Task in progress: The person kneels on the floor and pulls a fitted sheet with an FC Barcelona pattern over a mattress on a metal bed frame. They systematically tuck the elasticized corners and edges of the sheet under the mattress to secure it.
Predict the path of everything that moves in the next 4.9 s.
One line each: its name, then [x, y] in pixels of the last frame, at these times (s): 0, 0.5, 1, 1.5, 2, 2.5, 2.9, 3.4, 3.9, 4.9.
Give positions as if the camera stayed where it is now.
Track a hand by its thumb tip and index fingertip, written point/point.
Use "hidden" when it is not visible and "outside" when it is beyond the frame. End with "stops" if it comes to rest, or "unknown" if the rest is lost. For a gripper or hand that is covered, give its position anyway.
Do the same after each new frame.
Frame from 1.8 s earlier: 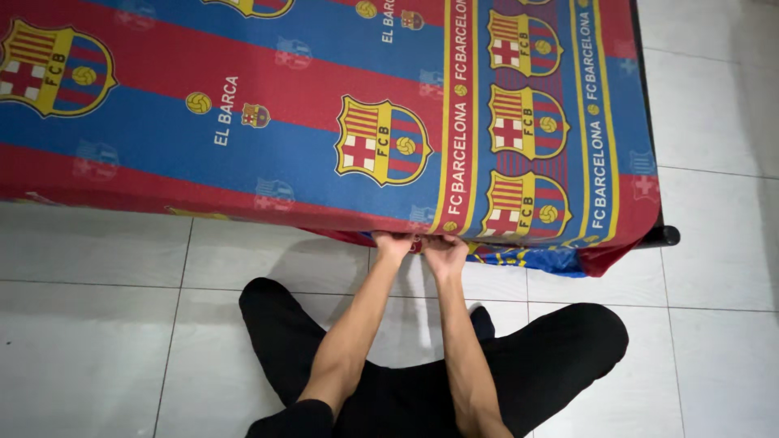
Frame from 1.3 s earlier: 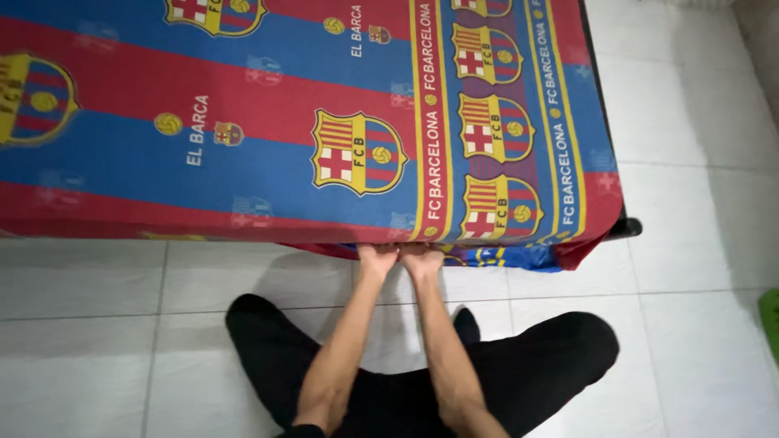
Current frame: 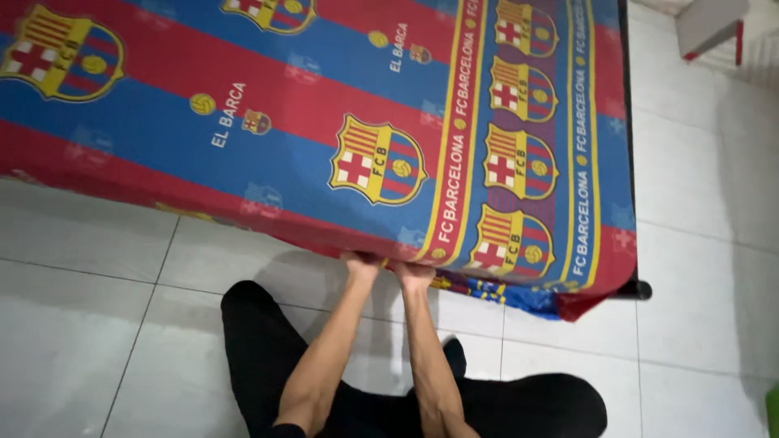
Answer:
FC Barcelona patterned fitted sheet: [353, 131] [350, 133] [356, 135] [354, 124] [356, 118] [352, 128] [352, 131] [355, 134] [347, 130] [399, 151]
left hand: [345, 231]/[358, 225] [321, 229]/[341, 212] [320, 229]/[341, 215] [274, 219]/[292, 206] [252, 218]/[261, 209] [229, 213]/[243, 199] [220, 200]/[236, 190] [198, 161]/[170, 181] [186, 163]/[144, 201] [446, 273]/[442, 265]
right hand: [429, 250]/[418, 231] [433, 245]/[427, 233] [418, 240]/[398, 222] [412, 237]/[396, 222] [418, 234]/[401, 217] [415, 240]/[400, 223] [441, 248]/[428, 230] [486, 266]/[464, 251] [462, 232]/[454, 242] [528, 278]/[522, 275]

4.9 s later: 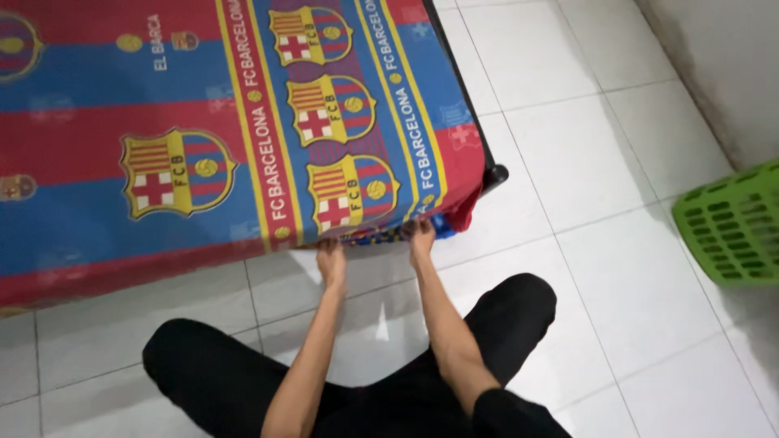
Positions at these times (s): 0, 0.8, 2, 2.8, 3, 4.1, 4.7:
FC Barcelona patterned fitted sheet: [225, 136] [267, 134] [269, 117] [281, 116] [285, 116] [289, 115] [274, 107]
left hand: [335, 238]/[331, 232] [396, 222]/[392, 215] [417, 207]/[422, 197] stops
right hand: [417, 210]/[412, 209] [445, 215]/[470, 219] [470, 205]/[455, 214] [449, 204]/[446, 213] [461, 215]/[458, 220] [470, 215]/[462, 212] [472, 217]/[476, 220]

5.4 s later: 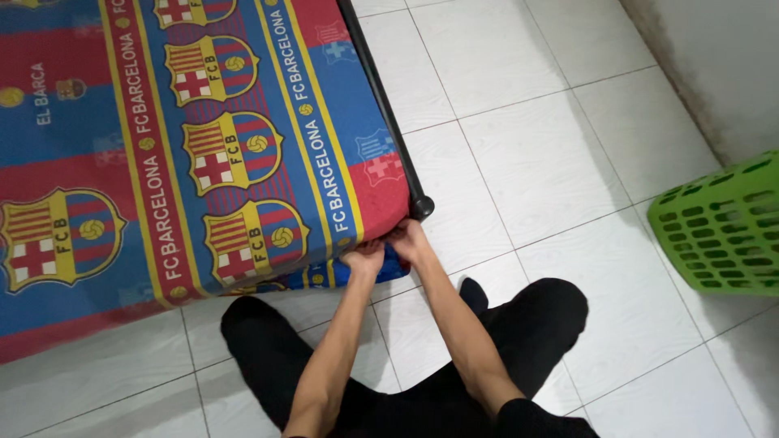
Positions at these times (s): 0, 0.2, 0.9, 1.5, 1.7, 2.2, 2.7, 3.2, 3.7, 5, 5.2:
FC Barcelona patterned fitted sheet: [192, 152] [192, 155] [183, 164] [185, 159] [183, 159] [174, 155] [190, 159] [188, 162] [181, 161] [188, 162] [191, 161]
left hand: [344, 234]/[359, 222] [347, 236]/[362, 223] [345, 240]/[363, 226] [347, 232]/[358, 226] [335, 230]/[350, 217] [320, 251]/[336, 218] [320, 239]/[337, 208] [323, 251]/[339, 221] [321, 235]/[337, 208] [327, 246]/[343, 213] [323, 245]/[343, 214]
right hand: [396, 220]/[386, 212] [398, 217]/[388, 207] [401, 216]/[389, 209] [396, 209]/[382, 196] [394, 207]/[381, 195] [394, 213]/[382, 208] [398, 219]/[390, 209] [394, 208]/[380, 195] [394, 207]/[383, 202] [398, 224]/[397, 228] [394, 223]/[393, 226]

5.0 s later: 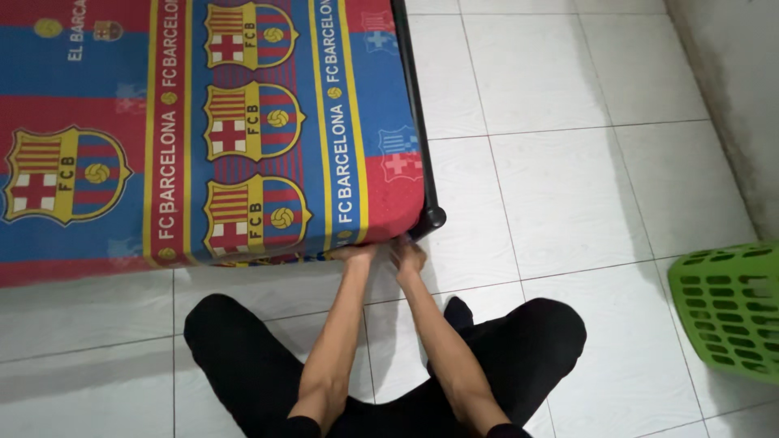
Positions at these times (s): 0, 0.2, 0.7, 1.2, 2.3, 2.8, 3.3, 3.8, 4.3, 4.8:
FC Barcelona patterned fitted sheet: [207, 131] [209, 131] [210, 125] [208, 134] [183, 136] [182, 139] [150, 126] [153, 135] [170, 136] [181, 138]
left hand: [326, 241]/[349, 211] [322, 239]/[349, 212] [323, 235]/[342, 209] [340, 239]/[362, 215] [306, 239]/[323, 224] [305, 231]/[329, 228] [278, 254]/[274, 249] [298, 262]/[295, 254] [308, 248]/[309, 244] [316, 241]/[307, 240]
right hand: [402, 233]/[400, 237] [396, 231]/[395, 234] [404, 224]/[397, 218] [407, 215]/[395, 205] [408, 232]/[393, 225] [357, 236]/[356, 232] [342, 255]/[346, 249] [339, 250]/[343, 249] [331, 251]/[323, 252] [332, 245]/[330, 249]

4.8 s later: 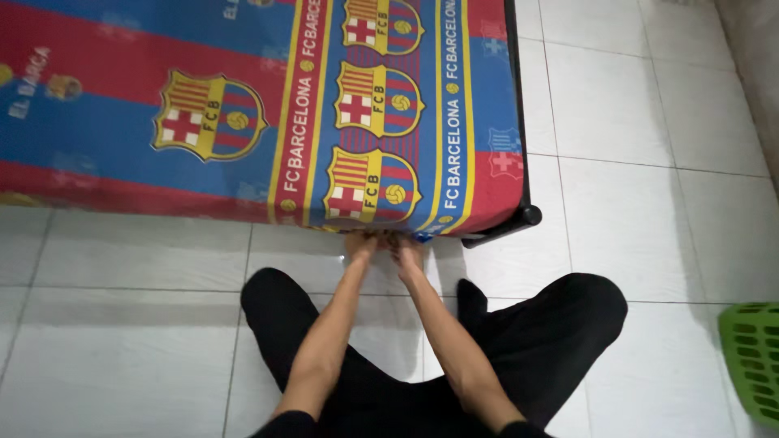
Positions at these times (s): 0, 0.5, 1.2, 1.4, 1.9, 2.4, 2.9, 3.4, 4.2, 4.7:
FC Barcelona patterned fitted sheet: [280, 109] [279, 108] [284, 107] [283, 101] [288, 104] [270, 110] [274, 90] [263, 91] [269, 97] [273, 92]
left hand: [380, 226]/[372, 224] [359, 223]/[346, 219] [374, 229]/[359, 222] [369, 234]/[361, 224] [354, 226]/[341, 230] [354, 211]/[363, 204] [339, 208]/[360, 198] [333, 212]/[358, 199] [324, 205]/[342, 189] [321, 208]/[336, 193]
right hand: [396, 232]/[393, 235] [413, 229]/[408, 228] [401, 234]/[402, 236] [404, 224]/[401, 227] [414, 220]/[417, 220] [415, 227]/[414, 230] [397, 225]/[401, 217] [414, 220]/[409, 213] [413, 209]/[397, 195] [409, 203]/[396, 196]

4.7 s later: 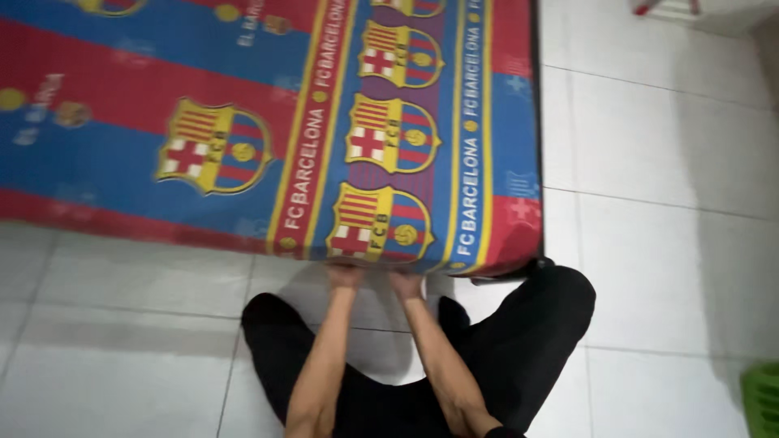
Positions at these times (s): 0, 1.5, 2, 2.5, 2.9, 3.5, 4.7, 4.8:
left hand: [325, 246]/[342, 231] [312, 246]/[331, 228] [314, 241]/[330, 224] [312, 246]/[331, 227] [315, 245]/[333, 227] [324, 263]/[343, 256] [192, 193]/[136, 182] [223, 193]/[180, 173]
right hand: [416, 244]/[403, 236] [453, 251]/[438, 232] [470, 259]/[465, 245] [485, 260]/[476, 240] [492, 259]/[472, 234] [427, 266]/[418, 252] [428, 238]/[445, 225] [438, 224]/[464, 201]

